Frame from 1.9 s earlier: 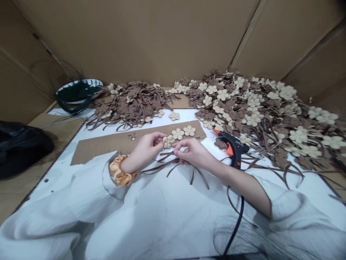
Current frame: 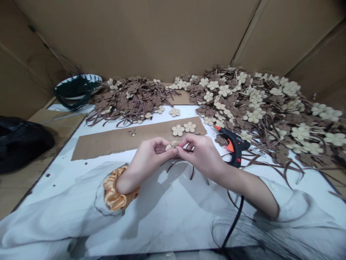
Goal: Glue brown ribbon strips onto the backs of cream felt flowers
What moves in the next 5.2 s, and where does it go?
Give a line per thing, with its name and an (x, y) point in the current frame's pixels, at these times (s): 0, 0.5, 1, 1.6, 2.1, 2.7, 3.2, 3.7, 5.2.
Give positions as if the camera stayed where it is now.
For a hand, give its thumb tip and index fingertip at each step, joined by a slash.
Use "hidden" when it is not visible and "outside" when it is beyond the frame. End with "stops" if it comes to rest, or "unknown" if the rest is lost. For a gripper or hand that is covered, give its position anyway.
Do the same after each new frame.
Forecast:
cream felt flower: (172, 147) (170, 145) (172, 144) (171, 148) (172, 148) (174, 144) (174, 143) (165, 141) (137, 126)
brown ribbon strip: hidden (181, 146) (182, 146) (182, 146) (184, 146) (187, 142) (187, 142) (177, 142) (148, 128)
left hand: (180, 150)/(173, 151) (176, 147)/(173, 151) (179, 150)/(175, 157) (170, 148)/(168, 156) (173, 149)/(172, 155) (137, 110)/(139, 123) (150, 120)/(144, 138) (169, 142)/(163, 152) (140, 121)/(134, 123)
right hand: (178, 149)/(179, 151) (176, 149)/(180, 140) (178, 147)/(178, 145) (175, 149)/(175, 146) (176, 148)/(177, 151) (177, 143)/(178, 146) (176, 143)/(178, 146) (173, 146)/(176, 146) (193, 150)/(193, 149)

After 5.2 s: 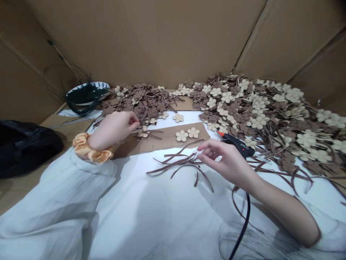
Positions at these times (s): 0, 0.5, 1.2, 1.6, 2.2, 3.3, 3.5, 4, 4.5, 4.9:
brown ribbon strip: hidden hidden (183, 151) (185, 162) (187, 161) (188, 157) (189, 160) (189, 160) (185, 155) (186, 152)
left hand: (146, 126)/(140, 129) (177, 156)/(178, 158) (179, 150)/(181, 151) (186, 161)/(186, 160) (187, 161)/(187, 154) (187, 152)/(185, 156) (192, 156)/(187, 158) (191, 153)/(186, 163) (185, 146)/(183, 151) (187, 145)/(184, 153)
right hand: (198, 156)/(198, 154) (197, 154)/(196, 156) (190, 155)/(187, 157) (187, 161)/(185, 163) (188, 159)/(185, 158) (188, 159)/(188, 152) (187, 162)/(188, 155) (187, 162)/(187, 152) (188, 161)/(183, 161) (189, 156)/(185, 153)

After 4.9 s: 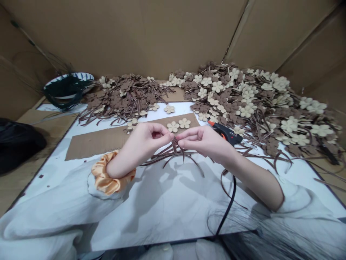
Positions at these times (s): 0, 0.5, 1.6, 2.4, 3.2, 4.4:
cream felt flower: (173, 126) (173, 126) (173, 126) (170, 136) (174, 134) (177, 139)
brown ribbon strip: (175, 142) (178, 144) (182, 141) (182, 146) (181, 143) hidden
left hand: (175, 136)/(172, 144) (176, 136)/(174, 143) (168, 122)/(171, 119) (170, 136)/(170, 136) (173, 135)/(170, 138) (174, 143)/(174, 142)
right hand: (177, 146)/(174, 143) (176, 142)/(179, 145) (181, 141)/(183, 143) (179, 144)/(179, 146) (178, 143)/(178, 146) (182, 142)/(181, 145)

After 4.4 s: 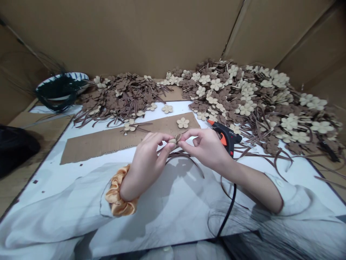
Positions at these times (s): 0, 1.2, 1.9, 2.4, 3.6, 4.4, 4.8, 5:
cream felt flower: (176, 140) (176, 139) (169, 139) (169, 139) (174, 136) (155, 127) (150, 122) (142, 121)
brown ribbon strip: hidden (183, 148) (179, 146) (178, 145) (187, 139) (170, 130) (164, 129) (155, 129)
left hand: (173, 144)/(172, 143) (178, 141)/(175, 150) (171, 138)/(168, 147) (172, 139)/(167, 150) (138, 110)/(141, 130) (156, 123)/(153, 134) (147, 119)/(145, 129) (143, 121)/(140, 130)
right hand: (181, 143)/(180, 146) (179, 145)/(186, 139) (176, 145)/(181, 136) (173, 147)/(176, 150) (177, 136)/(182, 147) (181, 128)/(176, 140) (182, 129)/(177, 146) (182, 137)/(182, 148)

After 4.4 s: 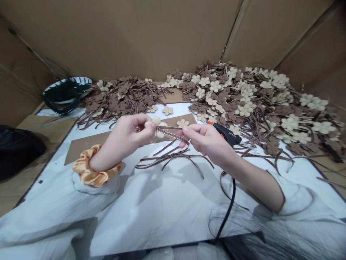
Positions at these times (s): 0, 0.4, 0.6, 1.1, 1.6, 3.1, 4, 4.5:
cream felt flower: (155, 128) (150, 123) (143, 123) (125, 128) (118, 130) stops
brown ribbon strip: (169, 131) (163, 130) (155, 130) (134, 135) (121, 138) stops
brown ribbon strip: (164, 148) (164, 148) (164, 148) (165, 148) (168, 141) (179, 150) (176, 146) (179, 144)
left hand: (156, 125)/(153, 136) (148, 121)/(146, 130) (144, 122)/(141, 131) (131, 122)/(122, 131) (121, 114)/(110, 125) (178, 148)/(172, 137) (173, 135)/(174, 137) (174, 131)/(174, 136)
right hand: (181, 129)/(176, 141) (181, 130)/(177, 147) (181, 138)/(182, 148) (177, 142)/(175, 145) (178, 139)/(178, 143) (174, 141)/(173, 141) (176, 139)/(178, 126) (174, 138)/(175, 136)

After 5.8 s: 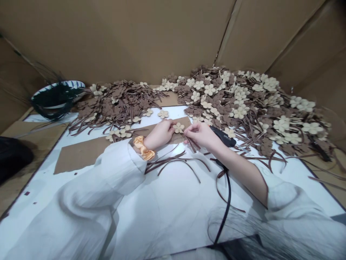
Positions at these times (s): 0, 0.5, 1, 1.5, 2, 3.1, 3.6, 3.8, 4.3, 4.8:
cream felt flower: (178, 128) (176, 129) (176, 131) (177, 132) (179, 134) (180, 139) (177, 137) (177, 137) (178, 139) (179, 135)
left hand: (175, 128)/(178, 126) (178, 133)/(175, 135) (177, 133)/(172, 141) (175, 135)/(171, 141) (176, 138)/(173, 142) (183, 140)/(179, 148) (177, 137)/(175, 146) (178, 138)/(176, 147) (178, 140)/(176, 150) (182, 135)/(177, 145)
right hand: (184, 135)/(184, 136) (181, 136)/(182, 140) (182, 138)/(181, 142) (183, 136)/(182, 140) (184, 137)/(182, 140) (186, 137)/(190, 144) (183, 148)/(189, 138) (185, 144)/(186, 136) (180, 145)/(182, 145) (181, 140)/(186, 145)

